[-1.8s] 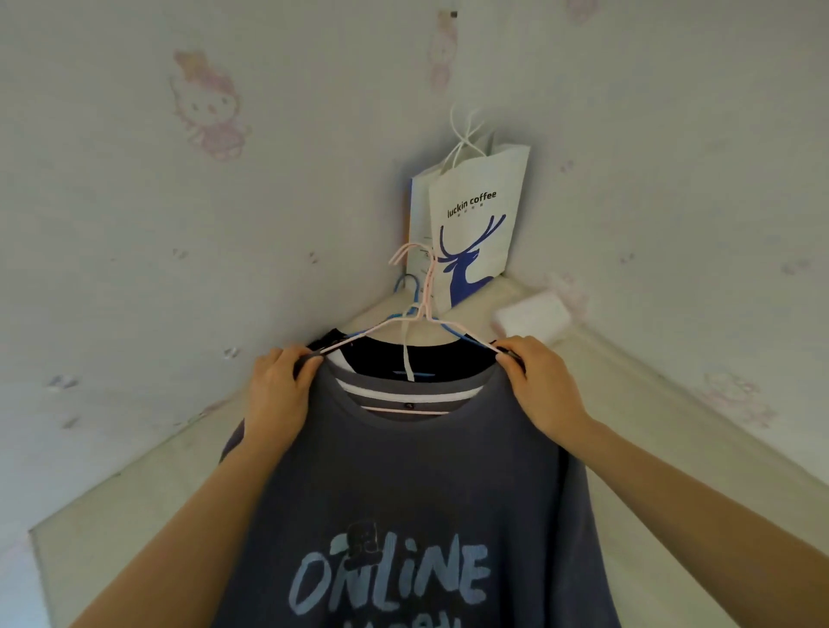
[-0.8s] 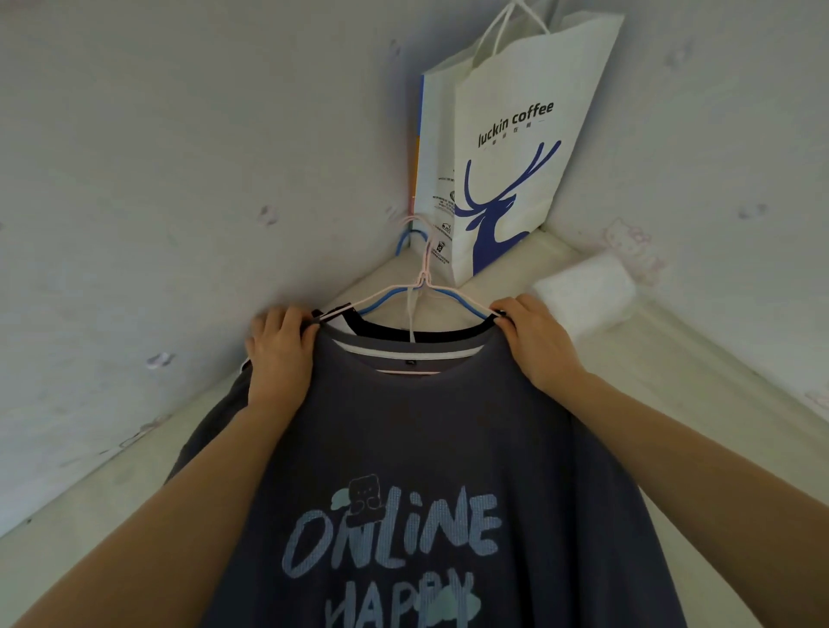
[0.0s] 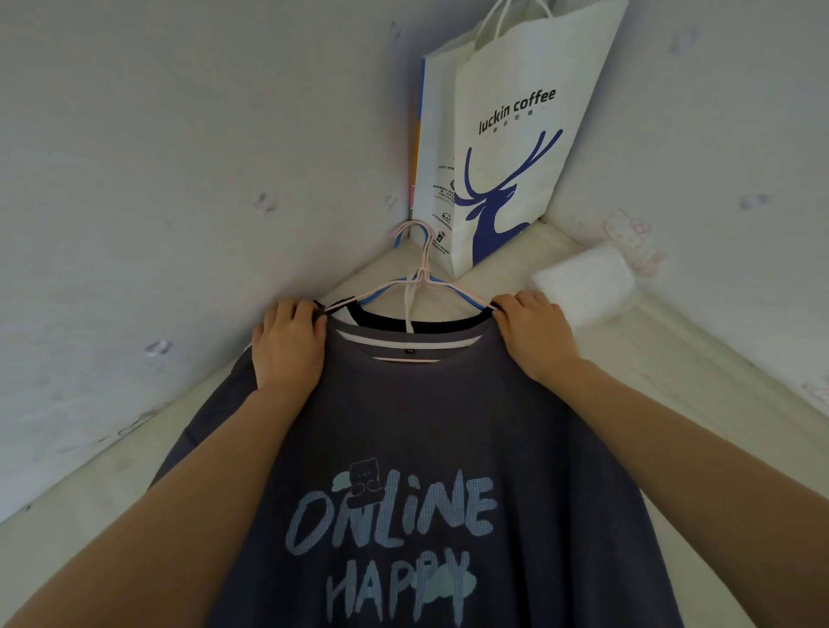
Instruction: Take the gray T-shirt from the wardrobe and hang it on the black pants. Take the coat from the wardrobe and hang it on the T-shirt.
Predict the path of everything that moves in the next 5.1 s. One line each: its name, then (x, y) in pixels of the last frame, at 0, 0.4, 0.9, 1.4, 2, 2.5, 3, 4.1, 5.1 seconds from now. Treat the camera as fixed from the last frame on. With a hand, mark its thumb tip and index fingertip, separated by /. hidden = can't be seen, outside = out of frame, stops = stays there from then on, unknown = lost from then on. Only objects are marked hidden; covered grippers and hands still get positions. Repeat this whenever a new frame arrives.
left hand: (318, 319)/(308, 313) (338, 385)/(327, 352) (336, 621)/(338, 562) outside outside unknown
right hand: (499, 308)/(498, 300) (510, 374)/(520, 333) outside/(507, 582) outside unknown

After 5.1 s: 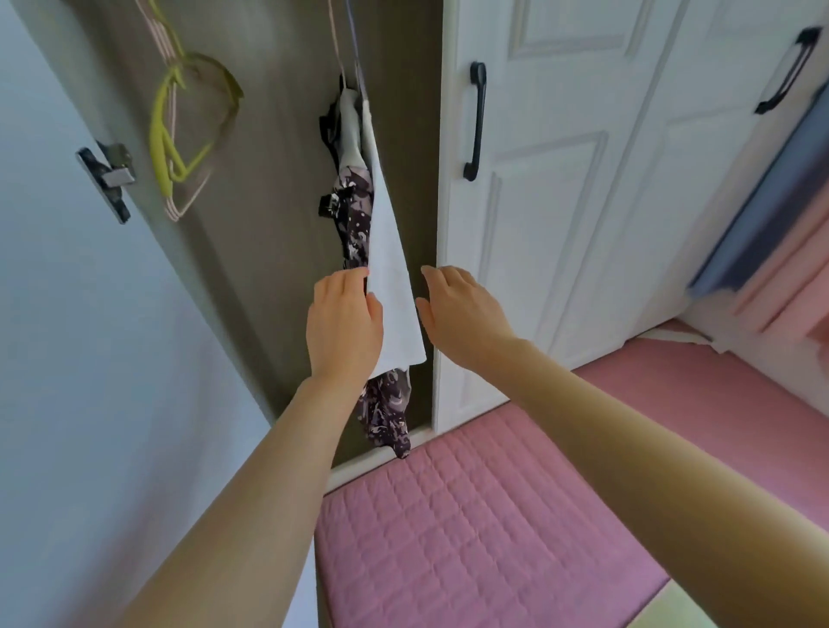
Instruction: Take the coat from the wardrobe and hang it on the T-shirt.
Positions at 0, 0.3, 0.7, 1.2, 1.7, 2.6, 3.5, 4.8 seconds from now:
camouflage coat and white garment on hangers: (376, 272) (376, 272) (376, 272) (376, 272) (382, 270) (374, 268) (400, 472) outside
left hand: (373, 292)/(362, 269) (356, 209)/(345, 188) (359, 181)/(345, 155) (367, 164)/(364, 121) (348, 98)/(330, 82) (316, 56)/(335, 68) (294, 232)/(332, 224) unknown
right hand: (419, 295)/(425, 269) (388, 206)/(395, 183) (365, 146)/(378, 133) (384, 145)/(386, 118) (378, 110)/(379, 94) (376, 92)/(361, 79) (403, 267)/(379, 275) unknown

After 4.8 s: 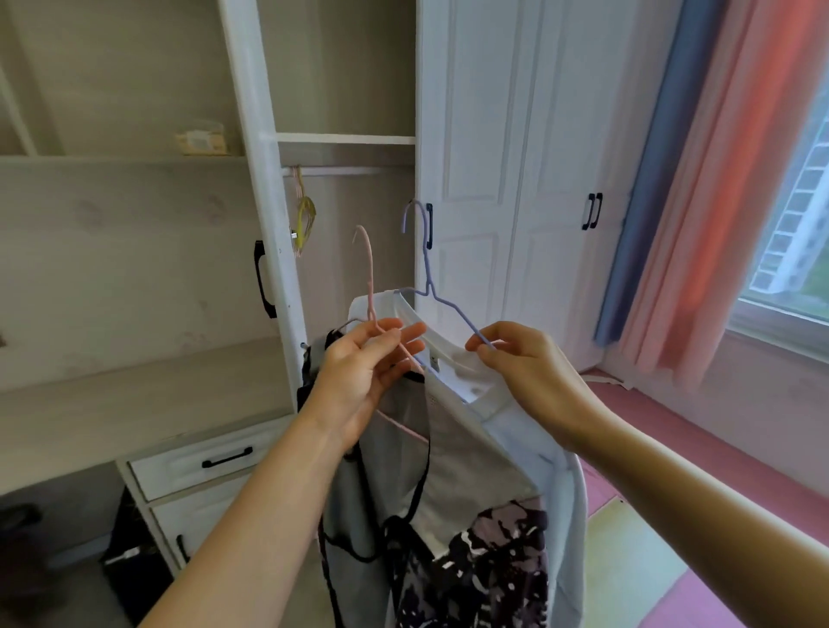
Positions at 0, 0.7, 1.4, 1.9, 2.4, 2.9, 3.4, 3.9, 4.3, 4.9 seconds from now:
camouflage coat and white garment on hangers: (447, 531) (347, 626) outside outside outside outside outside outside outside outside
left hand: (395, 333)/(404, 325) (255, 390)/(258, 375) outside outside outside outside outside outside outside outside
right hand: (483, 343)/(464, 350) (339, 423)/(318, 435) outside outside outside outside outside outside outside outside

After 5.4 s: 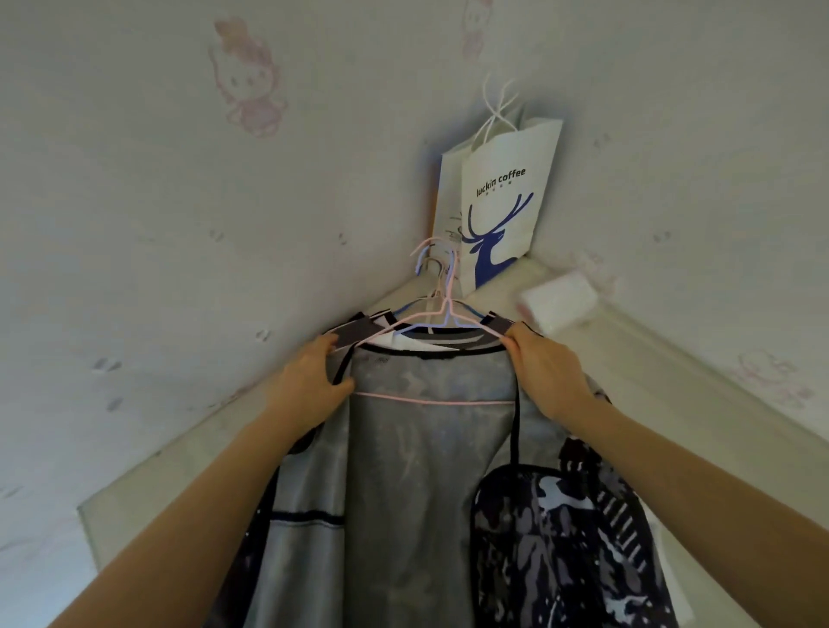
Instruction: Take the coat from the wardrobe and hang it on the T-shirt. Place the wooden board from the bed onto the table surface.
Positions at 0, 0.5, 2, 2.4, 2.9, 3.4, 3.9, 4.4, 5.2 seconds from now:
camouflage coat and white garment on hangers: (434, 531) (432, 521) (435, 460) (436, 461) (409, 505) stops
left hand: (352, 380)/(337, 341) (367, 359)/(361, 372) (374, 322)/(373, 319) (383, 321)/(373, 304) (400, 392)/(395, 376) (395, 577)/(399, 538) outside outside unknown
right hand: (503, 333)/(510, 337) (497, 337)/(506, 344) (490, 309)/(488, 310) (480, 309)/(482, 296) (478, 384)/(491, 353) (463, 611)/(489, 569) outside outside unknown

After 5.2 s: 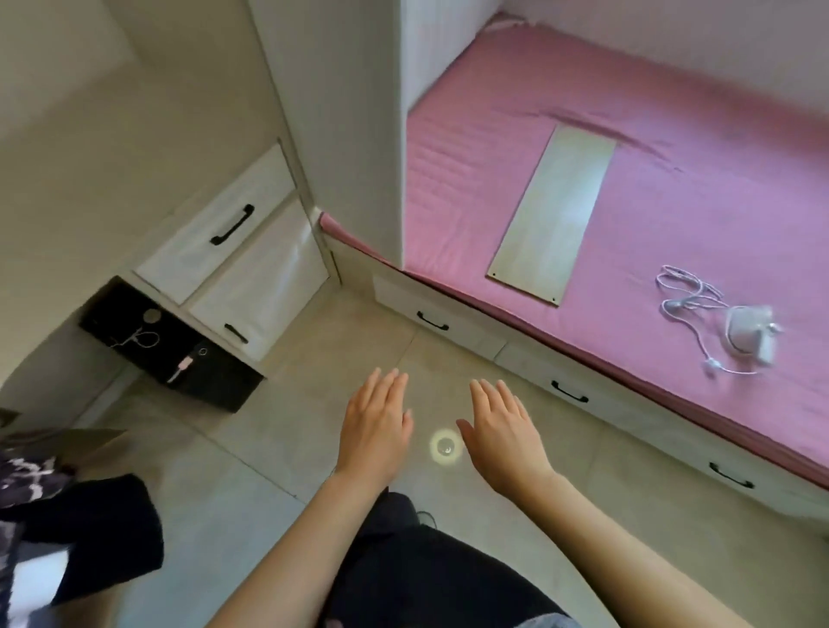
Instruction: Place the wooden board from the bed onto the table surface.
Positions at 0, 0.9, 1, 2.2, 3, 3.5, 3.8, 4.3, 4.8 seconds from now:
long wooden board: (554, 211) (554, 211) (554, 211) (563, 195) (549, 222) (544, 233) (541, 233) (513, 267) (507, 278)
left hand: (407, 404)/(401, 365) (502, 235)/(502, 213) (519, 226)/(516, 205) (508, 246)/(500, 241) (495, 276)/(483, 259) (506, 249)/(498, 235) (513, 241)/(500, 227) (484, 271)/(469, 257) (492, 253)/(479, 252)
right hand: (458, 417)/(476, 375) (560, 262)/(583, 253) (577, 252)/(599, 245) (571, 267)/(572, 269) (552, 287)/(567, 283) (566, 262)/(562, 264) (562, 251)/(567, 256) (538, 290)/(544, 287) (545, 273)/(548, 284)

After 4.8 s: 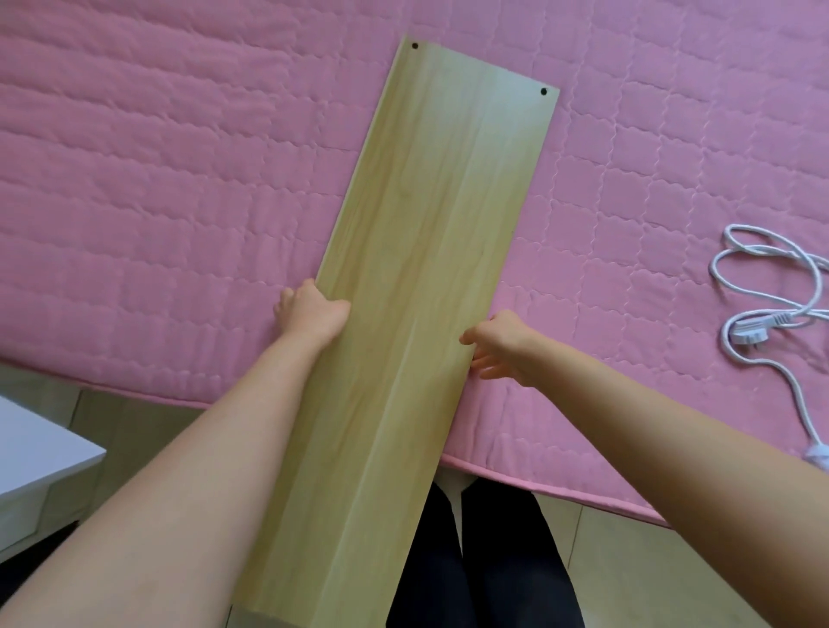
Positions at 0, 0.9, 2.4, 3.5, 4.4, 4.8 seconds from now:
long wooden board: (391, 343) (433, 340) hidden hidden hidden hidden
left hand: (340, 305)/(317, 293) (387, 325)/(356, 300) outside unknown
right hand: (464, 343)/(478, 346) (518, 298)/(467, 245) (613, 589)/outside unknown

